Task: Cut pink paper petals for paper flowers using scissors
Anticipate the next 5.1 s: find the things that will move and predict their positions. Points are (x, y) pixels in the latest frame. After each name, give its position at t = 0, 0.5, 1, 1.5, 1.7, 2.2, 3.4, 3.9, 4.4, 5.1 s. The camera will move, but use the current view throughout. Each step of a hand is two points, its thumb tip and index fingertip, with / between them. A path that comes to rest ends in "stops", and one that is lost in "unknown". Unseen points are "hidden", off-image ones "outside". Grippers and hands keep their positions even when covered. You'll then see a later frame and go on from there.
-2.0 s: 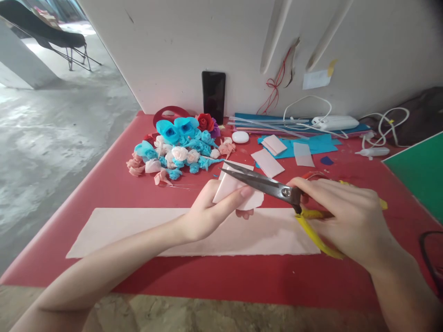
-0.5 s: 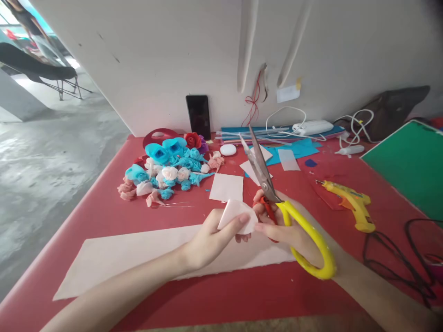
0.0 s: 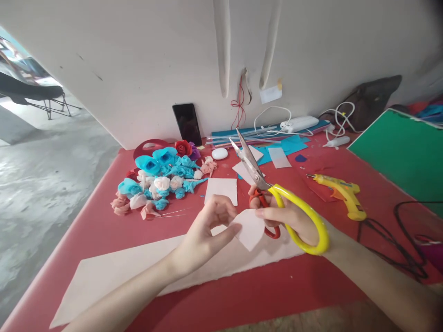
scissors with yellow and red handles: (264, 187) (263, 193) (266, 189) (262, 196) (268, 183) (265, 192) (252, 216) stops
folded pink paper petal: (249, 228) (248, 240) (244, 221) (253, 242) (247, 224) (242, 229) (210, 196) (216, 200) stops
left hand: (239, 223)/(232, 214) (243, 221)/(240, 249) (231, 207)/(250, 234) (252, 243)/(254, 235) (247, 226)/(241, 225) (255, 235)/(263, 246) (223, 198)/(230, 210) (227, 204)/(238, 212) (230, 204)/(238, 217) (226, 203)/(239, 217)
right hand: (254, 211)/(250, 200) (248, 214)/(249, 205) (252, 217)/(251, 201) (246, 218)/(245, 202) (253, 197)/(253, 200) (247, 213)/(250, 204) (245, 229)/(236, 222) (244, 227)/(234, 220) (241, 226)/(236, 225) (245, 225)/(241, 228)

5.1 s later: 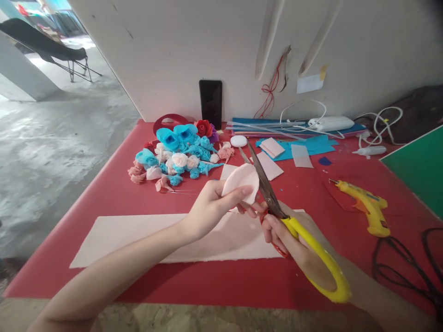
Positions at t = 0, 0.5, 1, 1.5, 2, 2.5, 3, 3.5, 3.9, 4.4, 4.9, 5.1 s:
scissors with yellow and red handles: (277, 210) (279, 208) (290, 199) (283, 207) (282, 210) (285, 211) (306, 180) (305, 178) (285, 192) (278, 207) (280, 206) (282, 204)
folded pink paper petal: (242, 184) (238, 176) (232, 174) (235, 177) (237, 182) (238, 184) (256, 213) (263, 206) (242, 172) (242, 174) (243, 175) (240, 172)
left hand: (254, 188)/(263, 205) (246, 182)/(259, 195) (238, 181)/(244, 205) (238, 185)/(237, 211) (241, 190)/(236, 212) (243, 192)/(237, 214) (262, 219)/(250, 244) (264, 213)/(276, 212) (244, 183)/(250, 176) (247, 185)/(254, 173) (246, 186)/(254, 177) (243, 183)/(252, 174)
right hand: (266, 215)/(259, 217) (268, 213)/(265, 221) (276, 204)/(273, 217) (271, 216)/(267, 220) (271, 219)/(267, 220) (272, 216)/(268, 221) (275, 205)/(281, 193) (279, 194)/(282, 192) (275, 220)/(265, 192) (269, 216)/(260, 211) (269, 227)/(262, 210) (268, 211)/(261, 206)

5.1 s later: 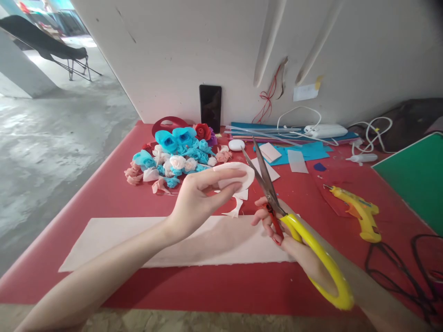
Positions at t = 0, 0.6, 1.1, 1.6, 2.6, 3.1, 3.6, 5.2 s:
scissors with yellow and red handles: (277, 208) (275, 210) (275, 210) (278, 202) (274, 212) (278, 216) (279, 218) (283, 211)
left hand: (239, 187)/(249, 178) (242, 193)/(253, 184) (243, 192)/(253, 184) (242, 191)/(252, 184) (234, 186)/(243, 178) (237, 192)/(242, 187) (236, 197)/(242, 191) (236, 190)/(240, 184)
right hand: (263, 215)/(257, 210) (269, 202)/(262, 214) (268, 216)/(259, 215) (268, 218)/(261, 205) (279, 236)/(260, 215) (283, 229)/(270, 217) (284, 230)/(269, 220) (293, 220)/(279, 215)

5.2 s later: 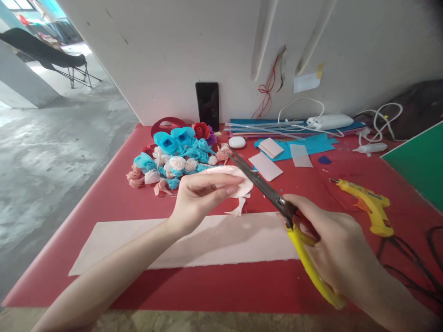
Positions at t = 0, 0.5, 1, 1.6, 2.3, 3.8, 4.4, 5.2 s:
scissors with yellow and red handles: (287, 209) (290, 196) (294, 184) (313, 176) (272, 190) (283, 195) (298, 189) (269, 203)
folded pink paper petal: (233, 180) (236, 177) (243, 178) (258, 205) (270, 231) (260, 210) (258, 211) (213, 160)
left hand: (236, 190)/(239, 184) (238, 186)/(241, 172) (234, 192)/(248, 161) (261, 212)/(272, 218) (262, 229)/(273, 231) (262, 219)/(252, 239) (266, 221)/(251, 249) (219, 162)/(219, 179)

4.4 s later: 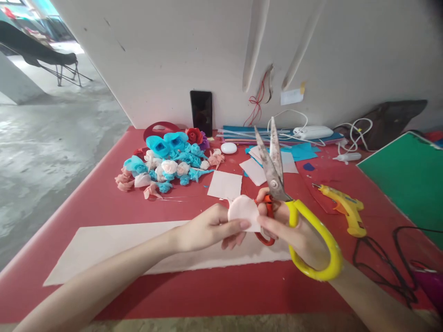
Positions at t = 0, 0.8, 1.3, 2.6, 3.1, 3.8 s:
scissors with yellow and red handles: (280, 193) (254, 205) (256, 208) (259, 213) (262, 221) (262, 222)
folded pink paper petal: (244, 213) (204, 165) (201, 163) (215, 175) (220, 181) (220, 178)
left hand: (251, 222)/(238, 249) (210, 166)/(209, 183) (208, 164)/(207, 182) (223, 179)/(221, 209) (227, 187)/(215, 221) (226, 185)/(207, 217)
right hand: (257, 214)/(260, 212) (266, 236)/(244, 227) (268, 243)/(244, 230) (260, 244)/(237, 230) (255, 235)/(244, 246) (257, 235)/(263, 282)

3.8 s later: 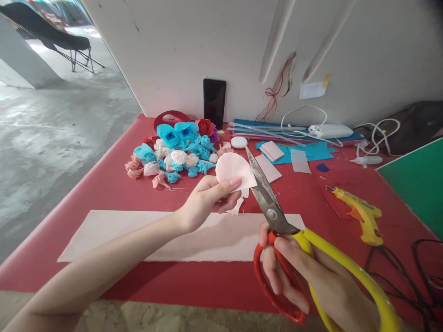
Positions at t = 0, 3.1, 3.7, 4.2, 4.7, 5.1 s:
scissors with yellow and red handles: (278, 221) (240, 189) (241, 190) (286, 175) (290, 185) (295, 176)
folded pink paper petal: (235, 172) (235, 192) (239, 185) (235, 186) (240, 197) (252, 197)
left hand: (241, 179)/(218, 211) (240, 196)/(259, 220) (249, 190)/(267, 201) (247, 188)/(257, 183) (249, 199)/(265, 200) (255, 202)/(260, 206)

